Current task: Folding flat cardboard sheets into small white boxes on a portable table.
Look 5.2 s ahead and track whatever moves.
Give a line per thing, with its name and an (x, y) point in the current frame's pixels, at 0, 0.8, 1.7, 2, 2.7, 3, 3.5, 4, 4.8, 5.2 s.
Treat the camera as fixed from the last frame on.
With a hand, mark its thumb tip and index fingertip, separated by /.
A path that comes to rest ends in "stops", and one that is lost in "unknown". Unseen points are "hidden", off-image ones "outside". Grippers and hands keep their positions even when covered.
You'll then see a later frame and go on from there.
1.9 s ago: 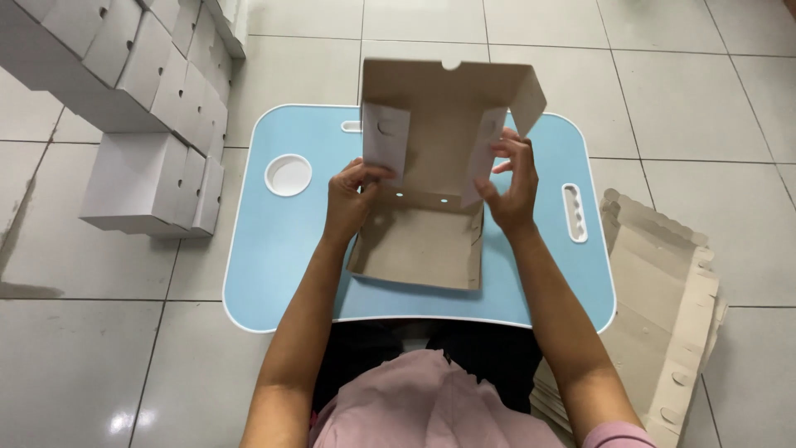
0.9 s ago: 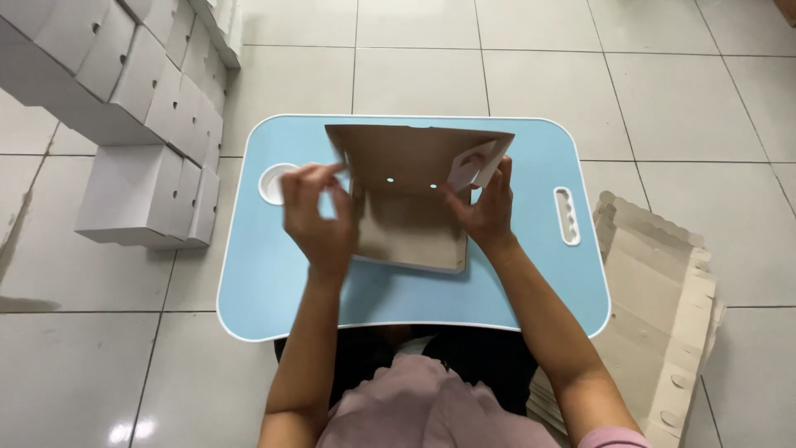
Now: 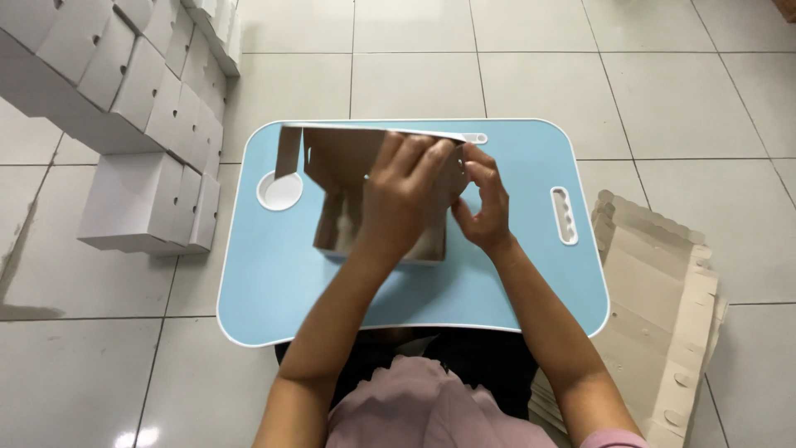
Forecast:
white cardboard box: (373, 189) (393, 190) (391, 190) (387, 189) (404, 192) (420, 191) (429, 198) (420, 182) stops
left hand: (448, 155)/(451, 146) (458, 182)/(465, 176) (459, 185)/(464, 176) (455, 179)/(459, 171) (448, 207)/(458, 193) (381, 195)/(319, 133) (405, 211)/(354, 153) (385, 208)/(370, 170) (364, 190)/(361, 182) (368, 193)/(364, 190)
right hand: (451, 193)/(464, 167) (472, 181)/(468, 181) (464, 182)/(464, 177) (468, 183)/(470, 175) (463, 187)/(487, 185) (489, 164)/(501, 165) (363, 248)/(392, 204) (404, 173)/(410, 173) (384, 193)/(386, 187) (376, 209)/(380, 205)

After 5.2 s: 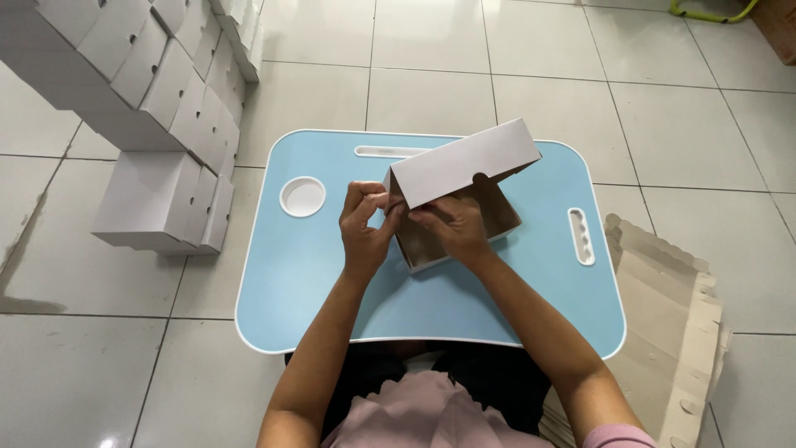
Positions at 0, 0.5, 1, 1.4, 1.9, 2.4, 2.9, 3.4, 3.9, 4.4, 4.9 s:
white cardboard box: (461, 190) (468, 195) (462, 201) (437, 205) (436, 198) (446, 211) (448, 207) (443, 208) (441, 209) (447, 213) (437, 192)
left hand: (404, 201)/(401, 197) (409, 207)/(399, 208) (428, 217)/(386, 165) (374, 173)/(365, 132) (369, 182)/(368, 161) (383, 189)/(389, 167) (383, 178)/(378, 151) (372, 192)/(386, 158) (367, 198)/(384, 159) (373, 190)/(387, 166) (415, 208)/(420, 181)
right hand: (410, 217)/(414, 213) (424, 204)/(420, 209) (429, 220)/(428, 224) (527, 208)/(532, 189) (496, 182)/(487, 189) (489, 184)/(492, 162) (483, 187)/(488, 161) (483, 187)/(488, 159) (495, 188)/(490, 155) (504, 221)/(499, 171) (462, 218)/(454, 185)

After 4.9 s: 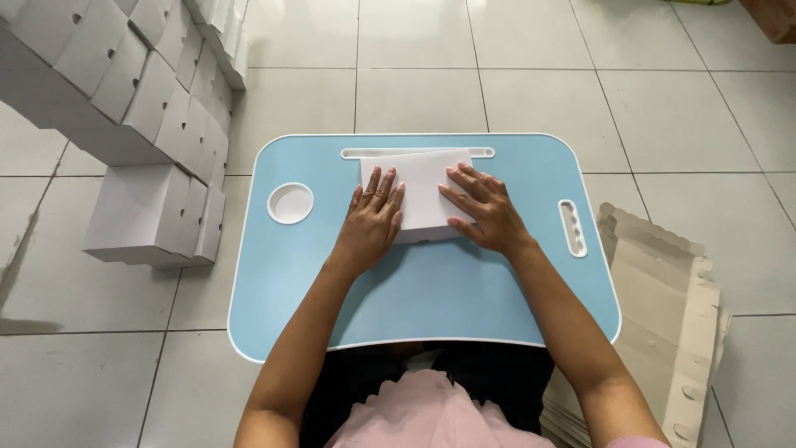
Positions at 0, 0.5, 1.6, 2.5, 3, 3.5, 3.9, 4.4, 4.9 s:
white cardboard box: (419, 195) (406, 186) (110, 216) (99, 205) stops
flat die-cut cardboard sheet: (652, 319) (652, 319) (652, 319) (652, 319) (652, 319) (652, 319) (652, 319) (652, 319) (653, 297)
left hand: (399, 213)/(403, 185) (383, 199)/(351, 171) (100, 249)/(75, 266) (324, 242)/(318, 214) (508, 265)/(513, 232) (560, 278)/(571, 247) stops
right hand: (446, 220)/(437, 188) (457, 187)/(452, 160) (281, 213)/(263, 219) (362, 229)/(350, 213) (635, 256)/(642, 243) (564, 264)/(600, 251) (572, 255)/(591, 248) (580, 256)/(591, 237) (579, 251)/(588, 235)

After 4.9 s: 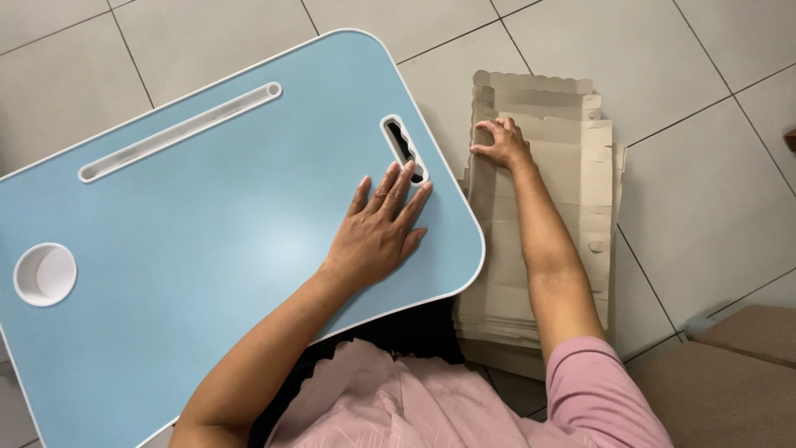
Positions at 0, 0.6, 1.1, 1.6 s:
flat die-cut cardboard sheet: (539, 202) (535, 198) (572, 255) (450, 196)
left hand: (422, 228)/(429, 183) (421, 227)/(427, 181) (429, 225)/(433, 181) (402, 259)/(390, 147)
right hand: (470, 150)/(477, 126) (501, 136)/(504, 125) (635, 135)/(633, 115) (397, 11)/outside

